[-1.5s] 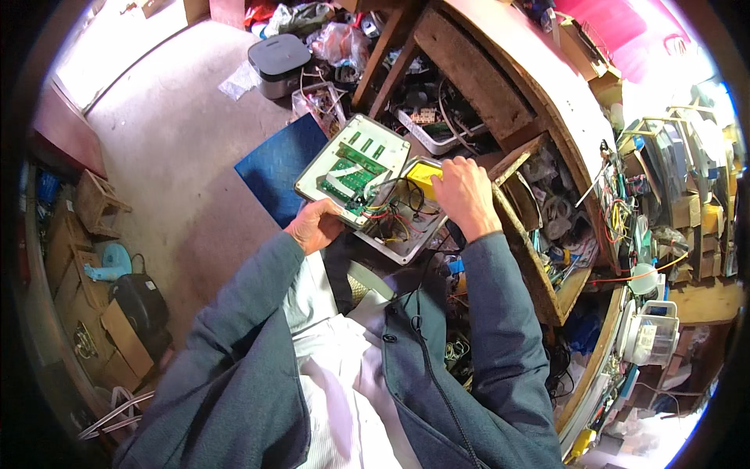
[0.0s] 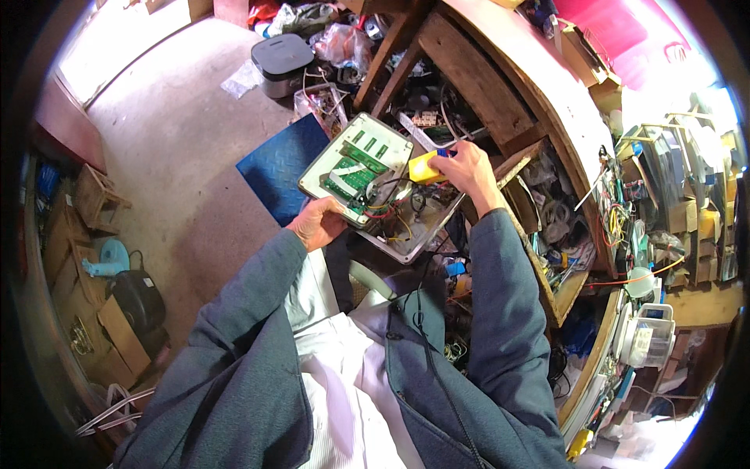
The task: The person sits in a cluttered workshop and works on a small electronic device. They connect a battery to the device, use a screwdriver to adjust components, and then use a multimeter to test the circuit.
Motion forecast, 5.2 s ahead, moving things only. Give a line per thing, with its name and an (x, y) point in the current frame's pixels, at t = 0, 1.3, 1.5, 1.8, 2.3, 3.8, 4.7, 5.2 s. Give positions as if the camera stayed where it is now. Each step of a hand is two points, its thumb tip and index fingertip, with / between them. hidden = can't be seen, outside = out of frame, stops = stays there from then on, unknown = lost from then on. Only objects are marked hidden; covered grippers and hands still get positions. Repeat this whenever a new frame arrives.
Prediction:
yellow battery with blue top: (429, 166) (431, 161) (423, 160) (411, 159) (389, 146) (377, 143) (352, 194) (355, 210)
electronic scale display housing with circuit board: (377, 188) (373, 187) (383, 191) (414, 221) (462, 281) (476, 288) (487, 232) (514, 264)
left hand: (338, 209)/(353, 193) (340, 207)/(355, 187) (339, 206)/(356, 184) (333, 196)/(350, 177) (329, 181)/(344, 168) (292, 163)/(309, 153) (294, 170)/(315, 167) (289, 196)/(291, 190)
right hand: (433, 163)/(450, 162) (440, 155)/(452, 154) (430, 153)/(447, 153) (418, 150)/(433, 152) (394, 140)/(412, 133) (383, 144)/(397, 124) (354, 205)/(377, 138) (355, 224)/(366, 161)

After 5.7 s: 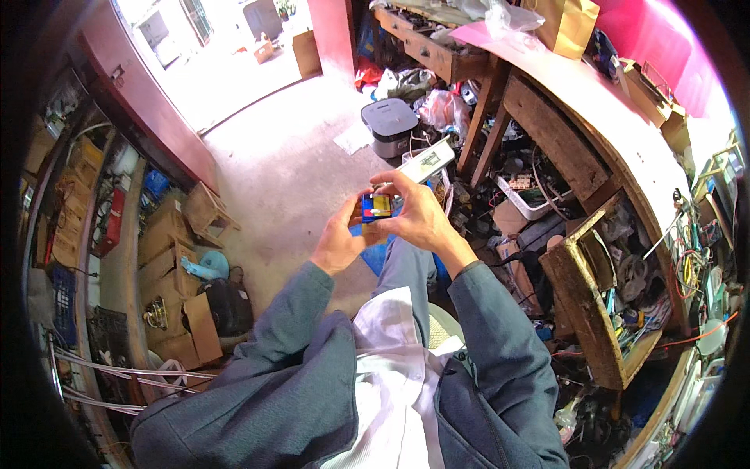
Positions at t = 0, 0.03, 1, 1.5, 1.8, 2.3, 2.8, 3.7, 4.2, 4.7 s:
yellow battery with blue top: (375, 208) (373, 207) (366, 216) (365, 215) (369, 219) (372, 220) (373, 240) (379, 223) stops
left hand: (386, 240)/(374, 193) (386, 236)/(374, 194) (376, 231)/(364, 203) (378, 234)/(365, 201) (381, 237)/(371, 204) (384, 242)/(373, 208) (384, 226)/(382, 221) (389, 235)/(378, 202) (393, 235)/(378, 207) (391, 240)/(378, 212)
right hand: (377, 226)/(376, 182) (376, 226)/(374, 182) (388, 211)/(387, 200) (387, 222)/(391, 215) (396, 222)/(397, 218) (400, 222)/(402, 218) (389, 209)/(389, 211) (404, 222)/(403, 217) (405, 215)/(402, 206) (404, 221)/(404, 216)

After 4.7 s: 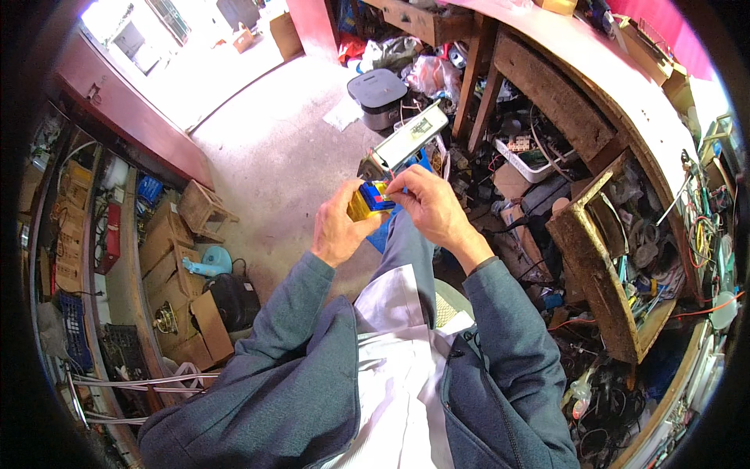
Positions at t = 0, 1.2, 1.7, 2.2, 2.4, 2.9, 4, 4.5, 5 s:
right hand: (396, 196)/(395, 191) (400, 208)/(395, 205) (408, 190)/(407, 189) (398, 206)/(399, 196) (397, 206)/(399, 199) (401, 208)/(398, 198) (401, 207)/(401, 200) (400, 209)/(399, 202) (388, 212)/(391, 207)

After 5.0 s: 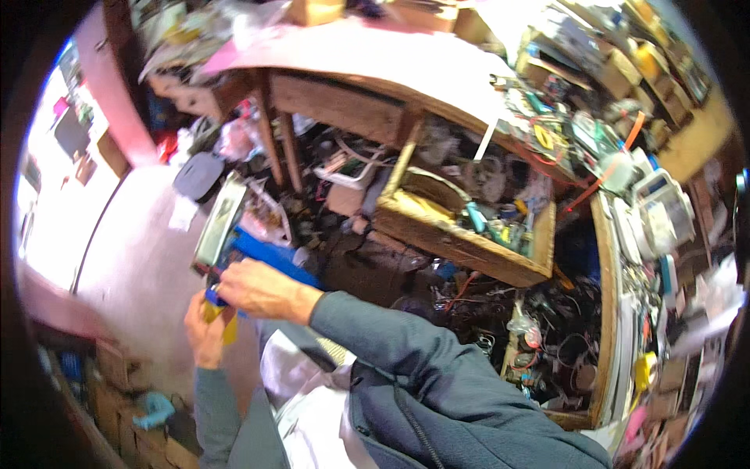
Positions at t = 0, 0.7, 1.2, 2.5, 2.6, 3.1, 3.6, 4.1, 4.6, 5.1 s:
metal needle-nose pliers: hidden hidden hidden hidden hidden hidden hidden hidden (545, 82) (531, 89)
left hand: (227, 308)/(214, 291) (220, 306)/(206, 291) (217, 310)/(201, 292) (225, 317)/(208, 298) (224, 318)/(207, 299) (223, 321)/(206, 302) (226, 317)/(207, 299) (223, 319)/(202, 304) (224, 316)/(202, 299) (229, 316)/(203, 296)
right hand: (231, 303)/(231, 298) (366, 199)/(368, 203) (508, 114)/(505, 108) (538, 100)/(539, 124) (517, 112)/(526, 123) (514, 117)/(523, 119) (509, 118)/(516, 120) (516, 110)/(524, 105) (548, 90)/(541, 99) (524, 89)/(500, 79)

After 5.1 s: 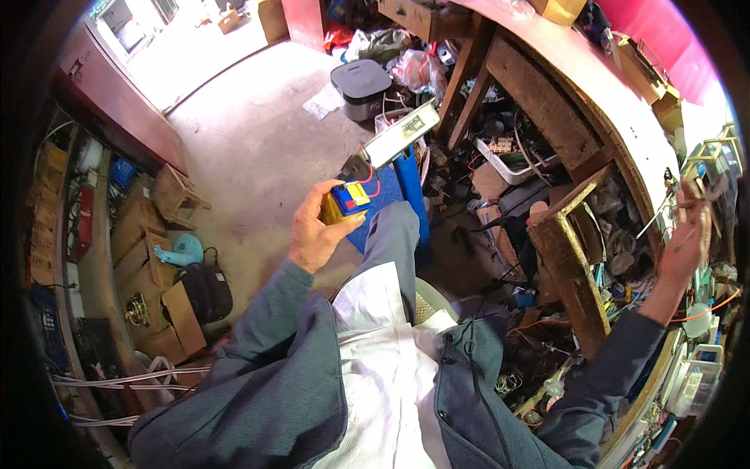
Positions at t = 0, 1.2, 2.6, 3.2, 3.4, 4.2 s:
metal needle-nose pliers: (701, 211) (393, 232) (386, 229) (403, 248) (397, 258) (384, 225)
right hand: (698, 207)/(687, 185) (397, 245)/(406, 268) (390, 237)/(394, 259) (402, 254)/(397, 272) (400, 270)/(399, 288) (385, 236)/(391, 260)

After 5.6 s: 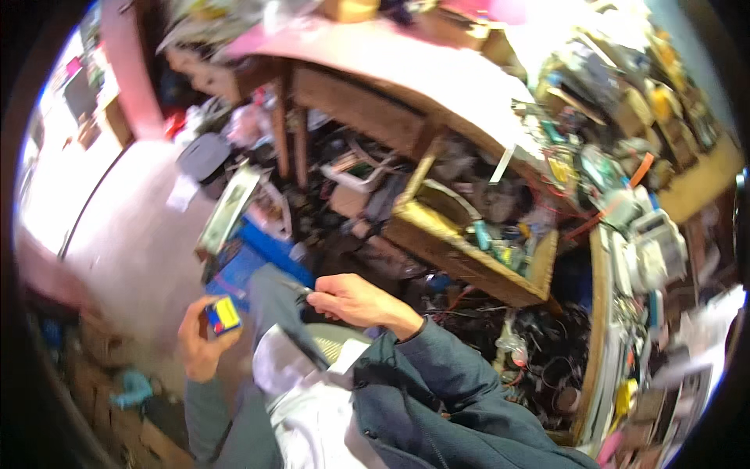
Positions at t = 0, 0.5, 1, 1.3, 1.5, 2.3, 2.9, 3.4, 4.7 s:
yellow battery with blue top: (221, 318) (323, 305) (363, 262) (379, 226) (419, 213) (464, 181) stops
metal needle-nose pliers: (308, 293) (559, 163) (555, 137) (560, 148) stops
left hand: (239, 333)/(221, 297) (334, 335)/(333, 287) (365, 293)/(361, 239) (383, 248)/(374, 210) (427, 232)/(418, 200) (477, 191)/(458, 174) (477, 194)/(458, 173) stops
right hand: (313, 296)/(324, 306) (555, 169)/(552, 180) (555, 156)/(560, 147) (546, 188)/(559, 170) (524, 226)/(531, 212) (559, 212)/(566, 203) (593, 193)/(602, 200) (590, 181)/(605, 199) (605, 189)/(600, 183)

